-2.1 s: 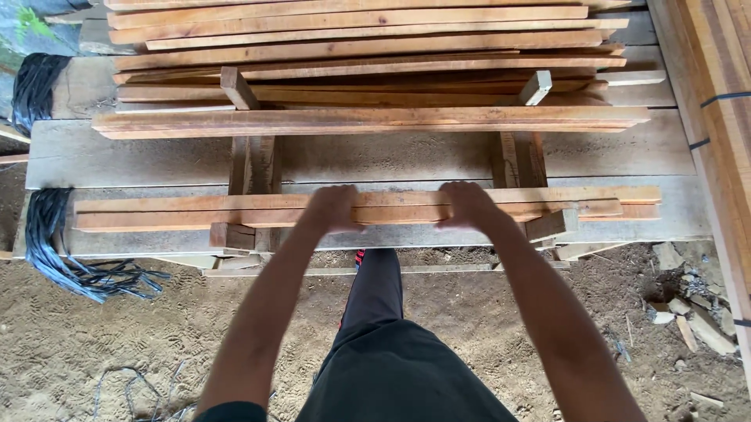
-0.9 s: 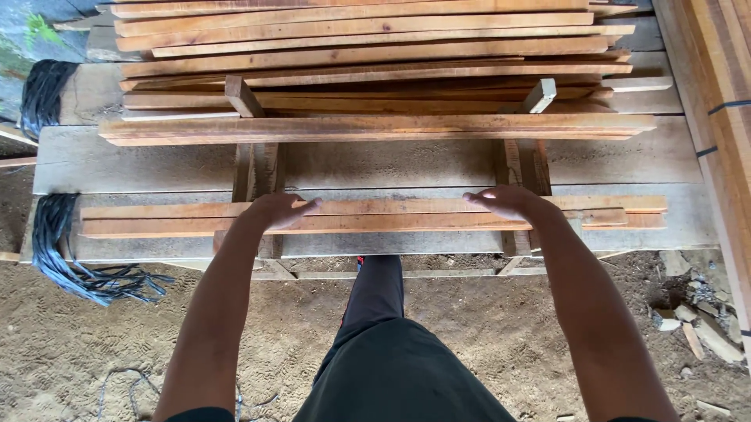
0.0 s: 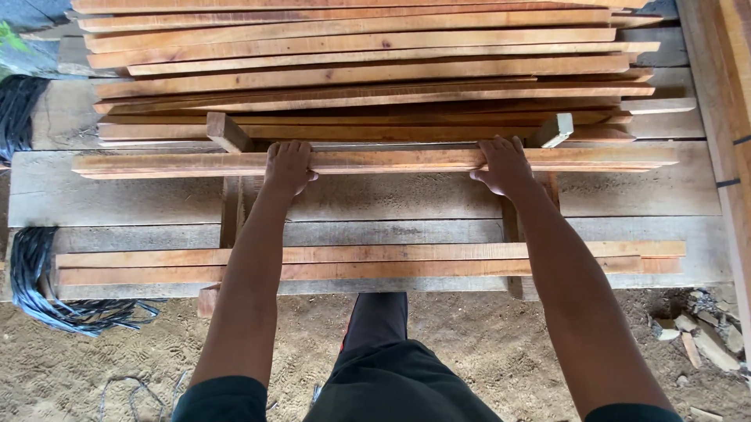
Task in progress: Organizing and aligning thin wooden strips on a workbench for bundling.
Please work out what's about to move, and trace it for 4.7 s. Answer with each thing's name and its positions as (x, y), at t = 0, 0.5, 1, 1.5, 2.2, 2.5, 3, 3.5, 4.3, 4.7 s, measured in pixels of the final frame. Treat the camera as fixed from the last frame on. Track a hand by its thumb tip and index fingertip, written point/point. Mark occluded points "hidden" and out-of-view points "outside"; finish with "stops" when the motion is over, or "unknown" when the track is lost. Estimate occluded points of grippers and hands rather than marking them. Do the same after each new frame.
narrow stack of thin wooden strips: (378, 161) (374, 166) (371, 190) (366, 218) (363, 217) (358, 227) (363, 236) stops
bundle of thin wooden strips: (373, 261) (373, 261) (373, 261) (373, 261) (373, 261) (373, 261) (356, 267) (356, 263) stops
left hand: (314, 177)/(306, 154) (312, 181)/(304, 166) (307, 202)/(300, 188) (320, 217)/(297, 218) (304, 209)/(297, 214) (299, 217)/(296, 224) (350, 222)/(340, 240) (378, 224)/(369, 229) (380, 281)/(374, 218) (375, 279)/(380, 216)
right hand: (473, 176)/(479, 145) (474, 180)/(479, 159) (476, 204)/(483, 185) (459, 210)/(478, 207) (468, 213)/(476, 213) (464, 226)/(473, 219) (401, 227)/(421, 243) (400, 222)/(409, 218) (388, 265)/(391, 220) (380, 276)/(386, 212)

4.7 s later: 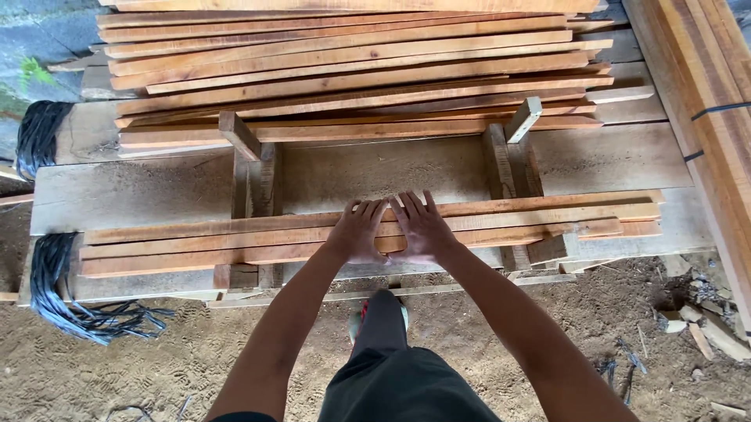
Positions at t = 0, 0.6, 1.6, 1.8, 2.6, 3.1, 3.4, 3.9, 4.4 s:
narrow stack of thin wooden strips: (374, 216) (372, 220) (382, 218) (385, 219) (391, 212) (381, 213) (376, 217) (362, 216) (384, 217)
bundle of thin wooden strips: (372, 238) (367, 247) (399, 246) (411, 245) (428, 232) (415, 234) (403, 242) (365, 248) (371, 248)
left hand: (385, 260)/(387, 201) (377, 261)/(386, 206) (438, 262)/(426, 207) (471, 257)/(461, 204) (471, 248)/(469, 194) (471, 252)/(461, 203) (472, 254)/(461, 205) (416, 250)/(422, 201) (343, 261)/(335, 205)
right hand: (390, 258)/(392, 197) (389, 258)/(389, 200) (469, 263)/(461, 203) (493, 266)/(473, 199) (569, 244)/(557, 184) (558, 231)/(552, 191) (543, 217)/(547, 195) (463, 261)/(465, 199) (386, 271)/(390, 201)

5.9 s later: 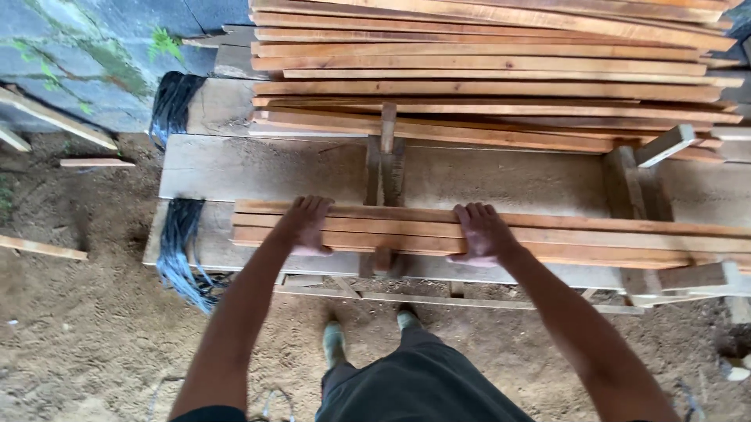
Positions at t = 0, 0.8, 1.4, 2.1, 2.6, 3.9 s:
narrow stack of thin wooden strips: (510, 220) (493, 230) (502, 227) (493, 227) (482, 229) (481, 237)
bundle of thin wooden strips: (510, 243) (495, 252) (504, 249) (495, 250) (484, 251) (482, 258)
left hand: (329, 256)/(332, 204) (329, 257)/(334, 212) (321, 251)/(330, 218) (179, 216)/(214, 200) (217, 207)/(255, 199) (252, 204)/(266, 199)
right hand: (454, 261)/(457, 211) (383, 221)/(399, 210) (354, 254)/(361, 208) (356, 255)/(356, 207) (353, 263)/(358, 206) (295, 258)/(327, 213)

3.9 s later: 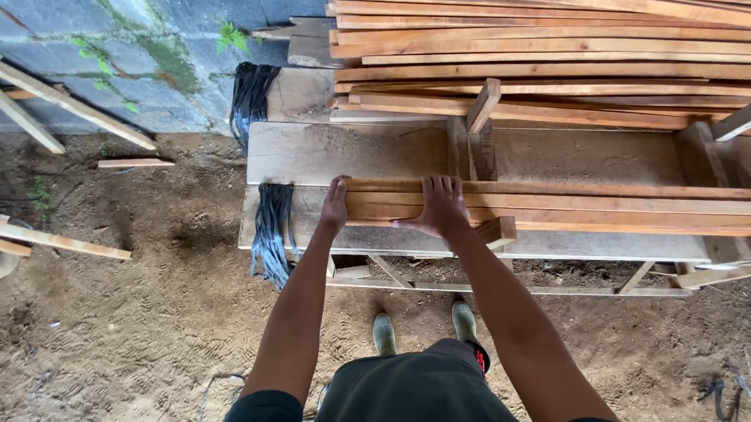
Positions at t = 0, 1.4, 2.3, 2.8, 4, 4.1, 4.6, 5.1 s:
narrow stack of thin wooden strips: (604, 191) (591, 190) (609, 194) (625, 177) stops
bundle of thin wooden strips: (607, 212) (593, 212) (611, 215) (626, 198) stops
black plastic tie strap: hidden (269, 217) (356, 210) (477, 176) (588, 147) (583, 153) (536, 144) (548, 145)
left hand: (343, 177)/(352, 174) (272, 210)/(275, 211) (353, 185)/(360, 186) (481, 172)/(474, 160) (559, 142)/(564, 140) (552, 140)/(557, 136) (475, 129)/(481, 125) (485, 130)/(486, 129)
right hand: (395, 227)/(423, 182) (392, 225)/(420, 180) (399, 233)/(422, 181) (490, 184)/(478, 192) (567, 164)/(570, 131) (565, 154)/(565, 143) (582, 159)/(576, 155) (652, 172)/(641, 173)

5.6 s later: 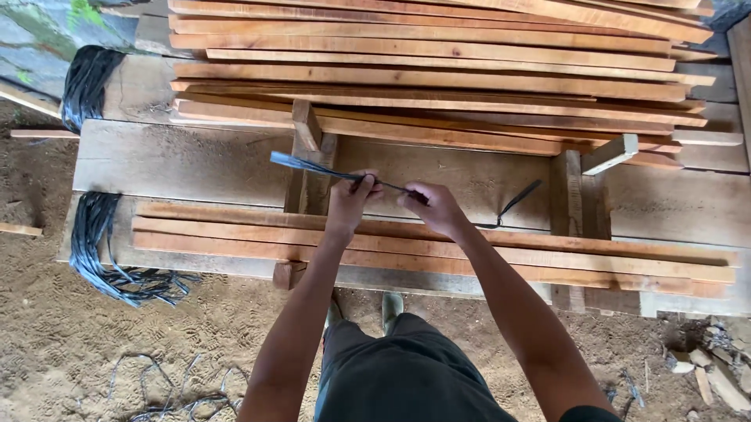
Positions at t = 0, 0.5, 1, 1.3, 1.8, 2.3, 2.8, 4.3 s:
black plastic tie strap: (413, 195) (418, 196) (406, 212) (404, 216) (369, 208) (357, 226) (360, 215) (347, 197)
left hand: (369, 179)/(375, 175) (383, 238)/(388, 235) (397, 268)/(393, 261) (384, 269)/(377, 266) (354, 302)/(358, 284) (332, 289)/(350, 287) (337, 284)/(345, 283) (344, 182)/(342, 177)
right hand: (403, 200)/(401, 194) (411, 199)/(411, 202) (384, 215)/(385, 217) (390, 218)/(390, 222) (361, 202)/(367, 197) (348, 253)/(347, 248) (353, 209)/(351, 198) (348, 185)/(350, 184)

